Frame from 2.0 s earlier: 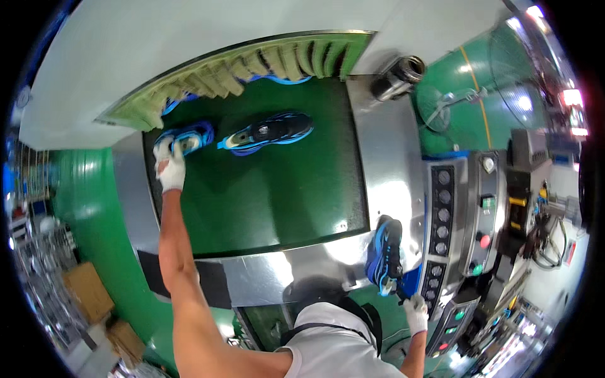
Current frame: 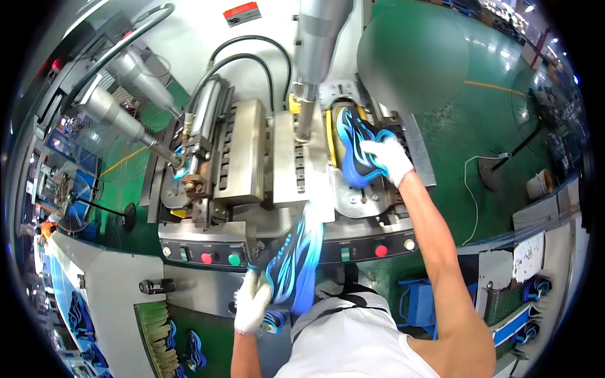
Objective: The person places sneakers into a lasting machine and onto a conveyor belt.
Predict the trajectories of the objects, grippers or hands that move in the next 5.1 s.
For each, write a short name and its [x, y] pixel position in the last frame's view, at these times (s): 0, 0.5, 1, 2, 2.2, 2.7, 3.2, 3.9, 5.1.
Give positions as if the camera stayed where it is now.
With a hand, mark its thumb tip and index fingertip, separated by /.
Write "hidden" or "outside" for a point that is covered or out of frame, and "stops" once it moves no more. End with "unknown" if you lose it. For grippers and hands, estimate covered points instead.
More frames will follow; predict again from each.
black and blue sneaker: [359, 146] [363, 136] [362, 122] stops
black and blue sneaker: [195, 351] [195, 351] [195, 351] [228, 342] [233, 338] [275, 239] [288, 221] [317, 232] [226, 157]
black and blue sneaker: [293, 260] [243, 334] [250, 318] stops
black and blue sneaker: [180, 165] [180, 165] [180, 165] [180, 165] [180, 165] [180, 165] [180, 165] [206, 150] [239, 351]
left hand: [266, 287]/[261, 265] [254, 342]/[241, 343] [252, 330]/[244, 324] [230, 352]/[219, 342] [234, 341]/[227, 324] [226, 272]/[215, 259] [193, 244]/[183, 230] [216, 161]/[204, 145] [260, 354]/[249, 362]
right hand: [364, 147]/[368, 147] [348, 139]/[358, 135] [329, 244]/[324, 221] [275, 320]/[285, 307] [248, 324]/[237, 326] [314, 262]/[284, 224] [325, 245]/[306, 223] [331, 246]/[332, 235] [215, 158]/[221, 152]

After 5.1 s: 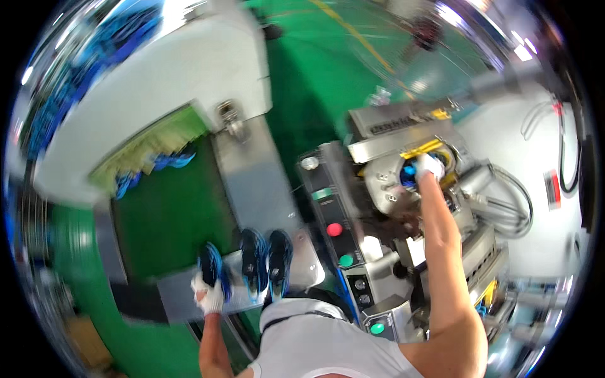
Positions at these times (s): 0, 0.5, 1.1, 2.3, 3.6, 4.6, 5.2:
black and blue sneaker: [483, 308] [483, 308] [483, 308] [483, 308] [483, 308] [483, 308] [459, 306]
black and blue sneaker: [418, 171] [434, 161] stops
black and blue sneaker: [252, 263] [252, 263] [259, 253] outside hidden outside outside
black and blue sneaker: [213, 269] [218, 256] [193, 254] outside hidden outside outside
black and blue sneaker: [127, 182] [127, 182] [127, 182] [127, 182] [127, 182] [242, 279] outside
left hand: [217, 282]/[200, 273] [237, 276]/[217, 270] [197, 271]/[194, 270] outside [150, 218]/[145, 217] [244, 309]/[252, 302] [452, 317]/[455, 291]
right hand: [416, 160]/[421, 162] [350, 256]/[373, 230] [259, 267]/[284, 259] outside [286, 318]/[292, 312] [247, 306]/[255, 304] outside

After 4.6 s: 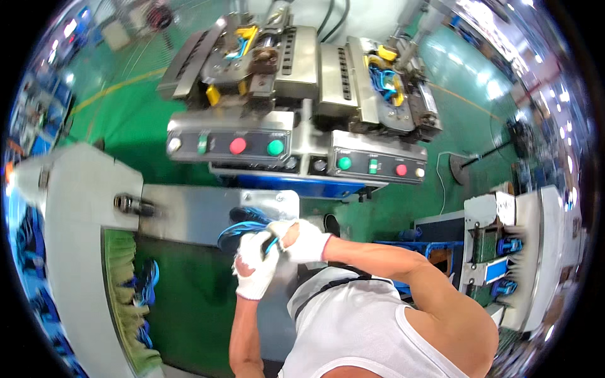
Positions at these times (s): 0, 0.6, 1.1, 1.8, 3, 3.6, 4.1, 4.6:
black and blue sneaker: [384, 82] [385, 81] [395, 78] [252, 250] [253, 237] stops
black and blue sneaker: [248, 236] [412, 213] [423, 165] [388, 83] [394, 65] stops
black and blue sneaker: [147, 283] [147, 283] [147, 283] [147, 283] [175, 285] [273, 216] [349, 102] [341, 104]
left hand: [275, 248]/[269, 235] [393, 90]/[371, 81] [387, 84]/[380, 82] [262, 253]/[242, 266] [176, 289]/[163, 283] [253, 240]/[242, 211] [276, 144]/[260, 126] [245, 90]/[238, 75]
right hand: [278, 249]/[281, 241] [440, 218]/[437, 210] [437, 169]/[438, 165] [381, 81]/[385, 83] [363, 243]/[376, 224] [297, 199]/[275, 205] [383, 129]/[361, 111] [369, 124]/[359, 113]

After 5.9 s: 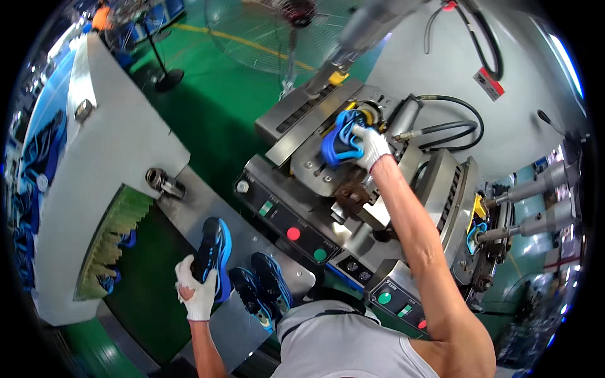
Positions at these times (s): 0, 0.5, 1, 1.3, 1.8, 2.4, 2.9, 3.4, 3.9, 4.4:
black and blue sneaker: [250, 295] [250, 295] [250, 295] [250, 295] [247, 312] outside outside hidden hidden hidden
black and blue sneaker: [213, 257] [220, 319] [216, 307] [224, 314] [205, 310] outside outside hidden hidden hidden
black and blue sneaker: [110, 279] [110, 279] [110, 279] [110, 279] [110, 279] [110, 279] [110, 279] [110, 279] [110, 279] [113, 302]
left hand: [213, 274]/[192, 257] [229, 327]/[202, 327] [235, 322]/[217, 321] [231, 330]/[222, 331] [209, 330]/[193, 331] outside outside [198, 302]/[196, 300] [123, 308]/[114, 313] [114, 308]/[111, 307]
right hand: [355, 127]/[351, 127] [350, 122]/[362, 126] [322, 232]/[330, 201] [290, 283]/[295, 255] [256, 320]/[271, 305] outside outside [329, 357]/[335, 346] [322, 353]/[331, 348] [258, 333]/[266, 322]

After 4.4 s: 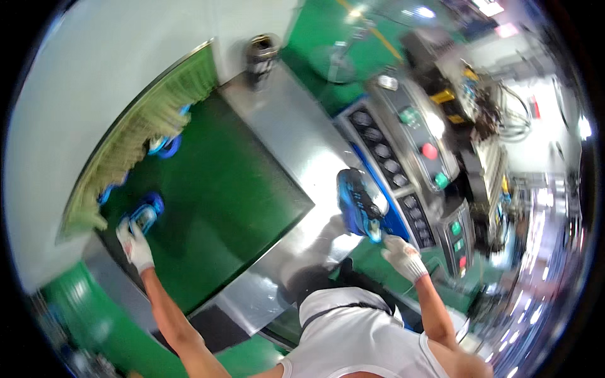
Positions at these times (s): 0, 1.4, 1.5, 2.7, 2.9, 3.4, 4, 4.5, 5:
black and blue sneaker: hidden [493, 203] [495, 205] [357, 196] [345, 205] stops
black and blue sneaker: [144, 214] [467, 280] [470, 277] [488, 201] stops
black and blue sneaker: [167, 142] [167, 142] [167, 142] [167, 142] [167, 142] [176, 114] [344, 225] [459, 217] [481, 213]
left hand: [133, 224]/[128, 221] [486, 195]/[482, 190] [487, 197]/[483, 191] [365, 211]/[337, 208] [303, 190]/[284, 173] [185, 114]/[168, 109] [330, 233]/[316, 210] [433, 192]/[426, 169] [456, 170]/[451, 149]
right hand: [385, 255]/[388, 244] [457, 293]/[455, 288] [459, 291]/[458, 285] [432, 212]/[452, 200] [415, 219]/[434, 199] [364, 207]/[379, 195] [386, 232]/[370, 220] [458, 232]/[450, 217] [473, 241]/[469, 222]

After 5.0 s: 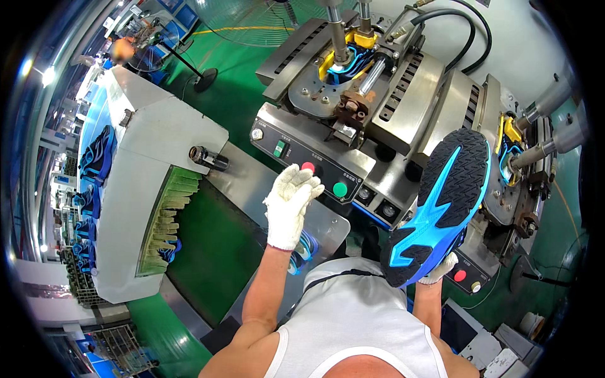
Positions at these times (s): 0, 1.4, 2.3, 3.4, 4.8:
black and blue sneaker: [276, 242] [276, 242] [276, 242] [266, 259] outside
black and blue sneaker: [349, 64] [322, 72] [258, 273] [236, 275] outside
black and blue sneaker: [439, 208] [407, 167] [356, 80] [300, 98] hidden
left hand: [307, 187]/[297, 167] [315, 84]/[298, 64] [271, 278]/[251, 285] [239, 287]/[232, 288] outside
right hand: [441, 254]/[436, 224] [419, 198]/[415, 190] [349, 70]/[351, 71] [272, 266]/[283, 255] outside

